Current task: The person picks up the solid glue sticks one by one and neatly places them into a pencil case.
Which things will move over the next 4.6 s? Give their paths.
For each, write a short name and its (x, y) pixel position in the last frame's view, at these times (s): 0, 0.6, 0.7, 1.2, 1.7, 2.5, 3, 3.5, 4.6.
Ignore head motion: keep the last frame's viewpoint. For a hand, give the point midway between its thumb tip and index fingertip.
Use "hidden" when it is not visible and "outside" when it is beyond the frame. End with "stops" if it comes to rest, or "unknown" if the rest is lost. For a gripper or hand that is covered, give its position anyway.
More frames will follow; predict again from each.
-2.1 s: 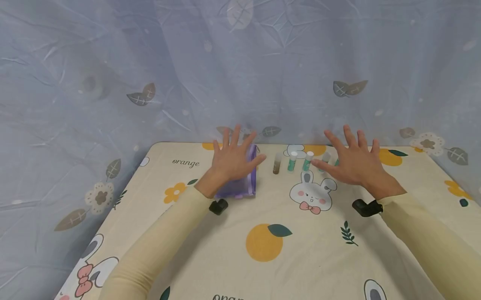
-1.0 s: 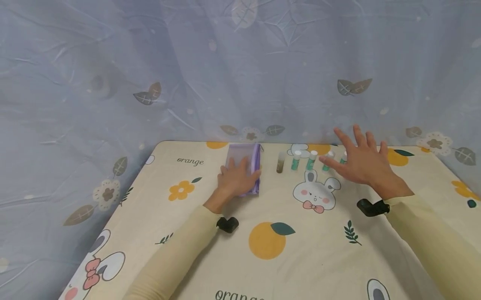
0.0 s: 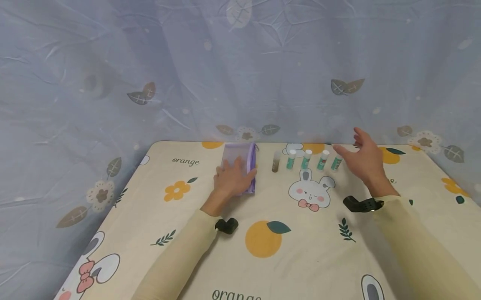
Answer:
green glue stick with white cap: (337, 161) (337, 161) (337, 161) (337, 161) (337, 161) (338, 160) (338, 160) (338, 159) (344, 147)
right hand: (345, 136) (350, 136) (350, 137) (346, 139) (342, 144) (337, 154) (336, 156) (337, 157) (344, 143)

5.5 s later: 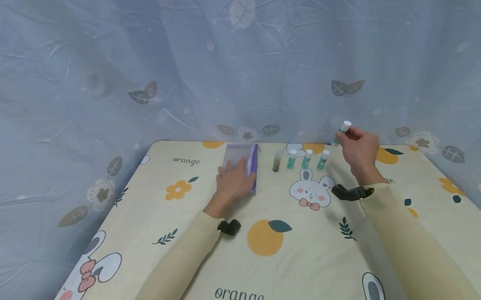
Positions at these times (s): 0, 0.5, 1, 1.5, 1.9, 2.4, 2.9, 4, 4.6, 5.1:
green glue stick with white cap: (342, 133) (337, 128) (325, 127) (311, 126) (305, 124) (294, 125) (280, 127) (277, 132) (272, 137) (262, 144)
right hand: (340, 129) (335, 125) (323, 123) (310, 123) (302, 121) (291, 122) (276, 124) (274, 128) (269, 134) (260, 142)

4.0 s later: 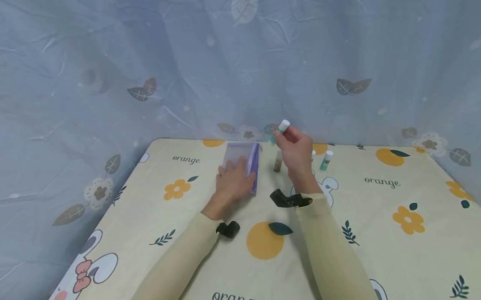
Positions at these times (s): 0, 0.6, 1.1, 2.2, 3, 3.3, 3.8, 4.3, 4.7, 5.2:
green glue stick with white cap: (280, 132) (274, 136) (264, 143) (256, 156) (254, 161) (254, 161) (252, 163) (236, 163) stops
right hand: (276, 127) (271, 134) (262, 141) (254, 155) (251, 161) (251, 163) (251, 164) (252, 164) (253, 161) (253, 151)

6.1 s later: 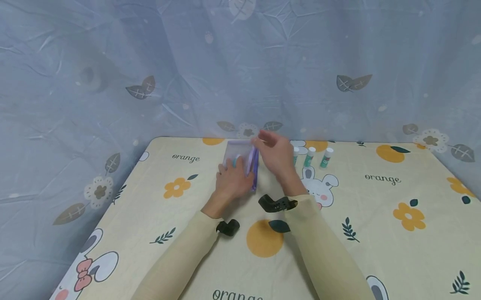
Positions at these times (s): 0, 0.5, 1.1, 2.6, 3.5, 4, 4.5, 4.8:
right hand: (256, 134) (260, 132) (272, 131) (319, 123) (334, 127) (330, 135) (328, 140) (327, 143)

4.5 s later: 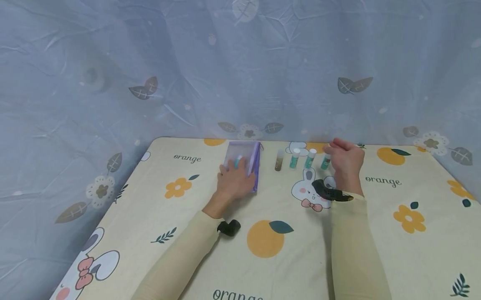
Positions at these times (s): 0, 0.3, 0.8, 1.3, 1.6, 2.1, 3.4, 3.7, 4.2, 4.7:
green glue stick with white cap: (326, 161) (326, 161) (326, 159) (327, 158) (326, 158) (324, 155) (329, 141) (329, 139) (329, 136) (328, 133)
right hand: (329, 142) (328, 144) (328, 150) (327, 153) (325, 153) (324, 150) (330, 134) (330, 132) (328, 129) (328, 126)

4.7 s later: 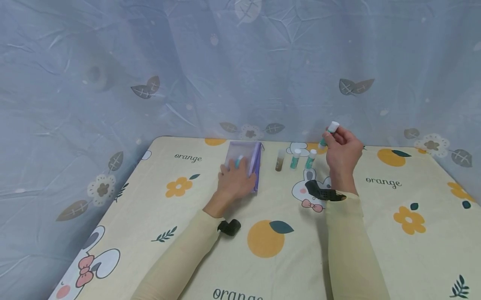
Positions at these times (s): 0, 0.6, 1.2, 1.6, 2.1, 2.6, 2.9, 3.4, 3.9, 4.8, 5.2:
green glue stick with white cap: (329, 134) (327, 132) (323, 130) (318, 129) (310, 130) (305, 130) (301, 129) (290, 131) (279, 133) (270, 135) (266, 138)
right hand: (329, 127) (329, 125) (323, 124) (317, 123) (309, 124) (303, 125) (300, 125) (288, 127) (278, 129) (268, 131) (264, 135)

